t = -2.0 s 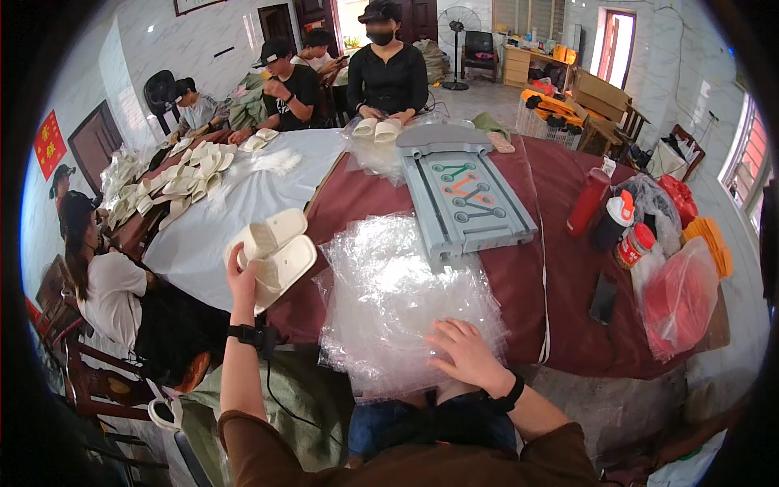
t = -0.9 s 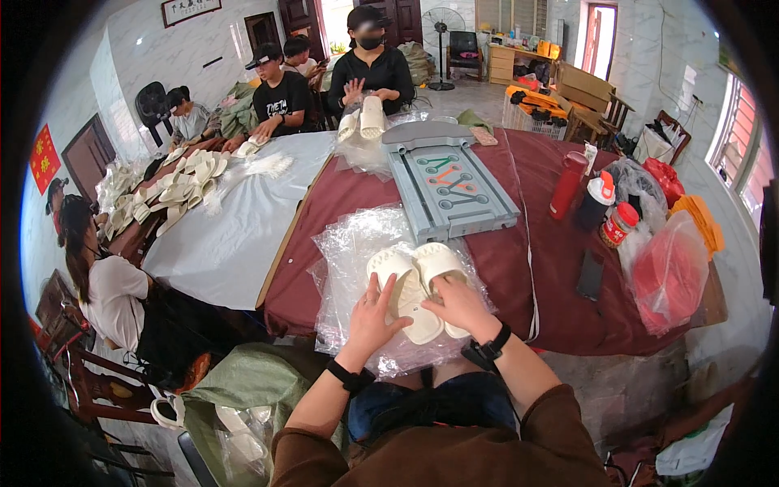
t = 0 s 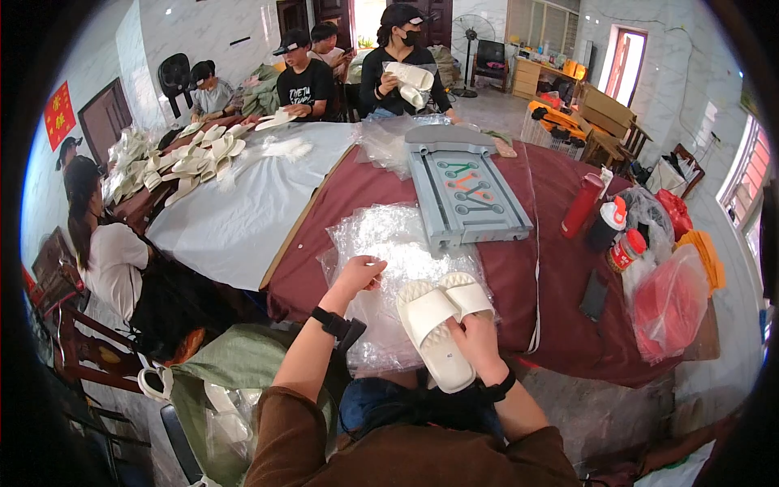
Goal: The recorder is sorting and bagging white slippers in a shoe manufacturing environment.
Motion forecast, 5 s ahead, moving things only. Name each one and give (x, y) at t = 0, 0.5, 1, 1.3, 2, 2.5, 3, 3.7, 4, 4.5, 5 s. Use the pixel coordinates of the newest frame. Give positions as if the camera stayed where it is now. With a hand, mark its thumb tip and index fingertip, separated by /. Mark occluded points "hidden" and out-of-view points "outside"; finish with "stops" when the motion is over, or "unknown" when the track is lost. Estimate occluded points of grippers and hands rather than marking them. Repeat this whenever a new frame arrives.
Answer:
pair of white slippers: (446, 323) (453, 331) (441, 335) (449, 330) (485, 362) (442, 355) (435, 317) (397, 277) (397, 285) stops
clear plastic bag: (399, 286) (404, 289) (395, 286) (395, 276) (402, 290) (404, 289) (420, 293) (399, 302) (405, 306) stops
left hand: (385, 262)/(378, 263) (358, 288)/(366, 281) (338, 297)/(333, 281) (360, 298)/(342, 270) (388, 315)/(390, 306) (393, 320)/(401, 307) (429, 363)/(454, 345) (383, 366)/(380, 333) (351, 341)/(346, 329) (348, 341)/(351, 326) (339, 341)/(343, 319)
right hand: (449, 320)/(462, 330) (460, 331)/(470, 338) (450, 338)/(459, 339) (450, 327)/(463, 336) (489, 369)/(483, 356) (452, 364)/(460, 356) (444, 328)/(445, 321) (396, 306)/(410, 282) (459, 403)/(442, 388) (470, 340)/(468, 329) (469, 336)/(464, 338)

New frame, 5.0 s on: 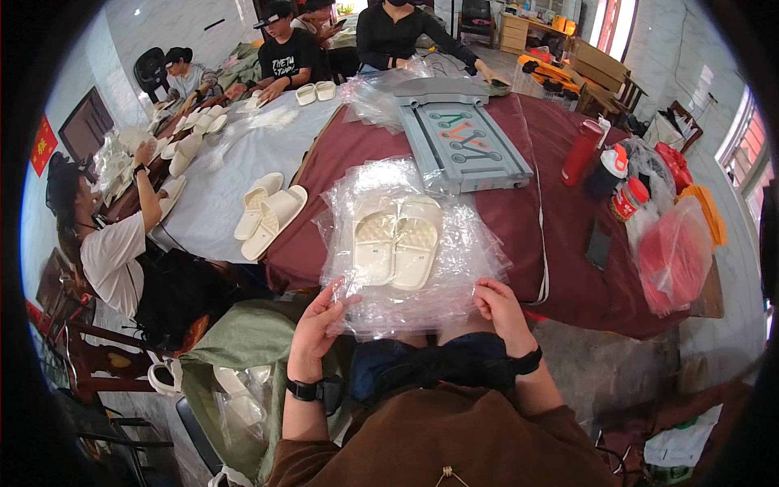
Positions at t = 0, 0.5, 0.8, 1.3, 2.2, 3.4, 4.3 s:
pair of white slippers: (397, 242) (400, 242) (400, 243) (399, 244) (400, 231) (404, 249) (247, 401)
clear plastic bag: (405, 262) (408, 264) (411, 264) (408, 265) (410, 256) (407, 261) (248, 405)
left hand: (341, 304)/(343, 281) (353, 316)/(356, 305) (350, 308)/(355, 309) (363, 297)/(360, 294) (336, 268)/(340, 262) (380, 294)/(388, 284) (225, 408)/(215, 402)
right hand: (475, 288)/(470, 291) (480, 299)/(476, 287) (493, 294)/(492, 281) (490, 276)/(490, 261) (498, 232)/(494, 228) (439, 303)/(449, 298) (443, 284)/(445, 262)

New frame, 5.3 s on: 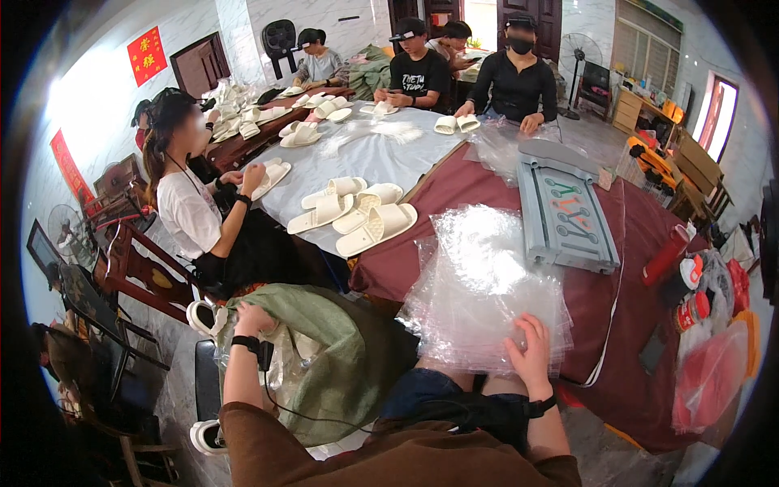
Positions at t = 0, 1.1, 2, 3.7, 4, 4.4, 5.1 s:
pair of white slippers: (374, 219) (386, 210) (514, 252) (517, 300) (537, 306) (584, 361) (512, 391)
clear plastic bag: (489, 292) (489, 292) (489, 292) (489, 292) (489, 292) (500, 300) (511, 299)
left hand: (275, 322)/(265, 298) (352, 215)/(357, 214) (494, 267)/(501, 269) (488, 358)/(495, 322) (476, 360)/(491, 329) (483, 338)/(491, 328) (489, 329)/(493, 319)
right hand: (511, 342)/(521, 325) (509, 343)/(521, 326) (557, 318)/(537, 308) (513, 300)/(525, 299) (548, 302)/(551, 317) (596, 358)/(588, 352) (523, 394)/(533, 398)

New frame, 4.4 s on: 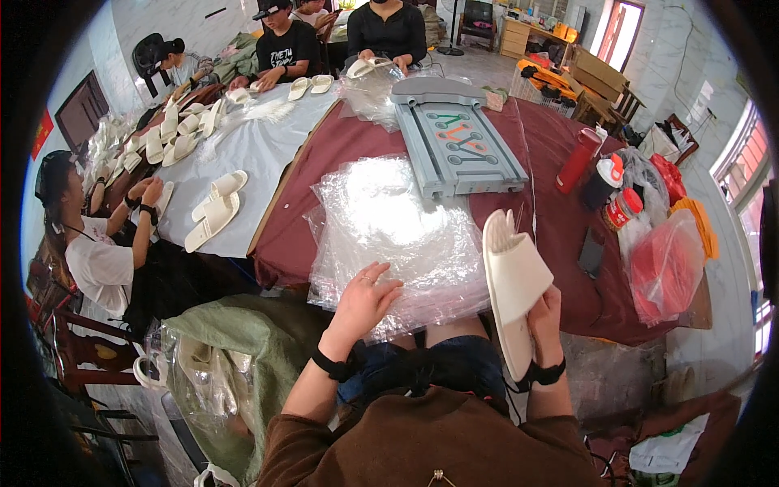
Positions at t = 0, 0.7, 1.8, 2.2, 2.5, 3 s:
pair of white slippers: (514, 286) (447, 340) (406, 251) (405, 229) (400, 234) (400, 234)
clear plastic bag: (396, 253) (415, 252) (446, 253) (426, 252) (400, 267) (435, 263)
left hand: (397, 296)/(401, 283) (398, 286)/(398, 273) (417, 353)/(441, 325) (379, 333)/(382, 291) (335, 305)/(321, 281) (335, 307)/(321, 280)
right hand: (525, 281)/(514, 277) (460, 340)/(474, 340) (398, 261)/(401, 254) (391, 235)/(409, 217) (425, 366)/(415, 350) (459, 290)/(465, 272)

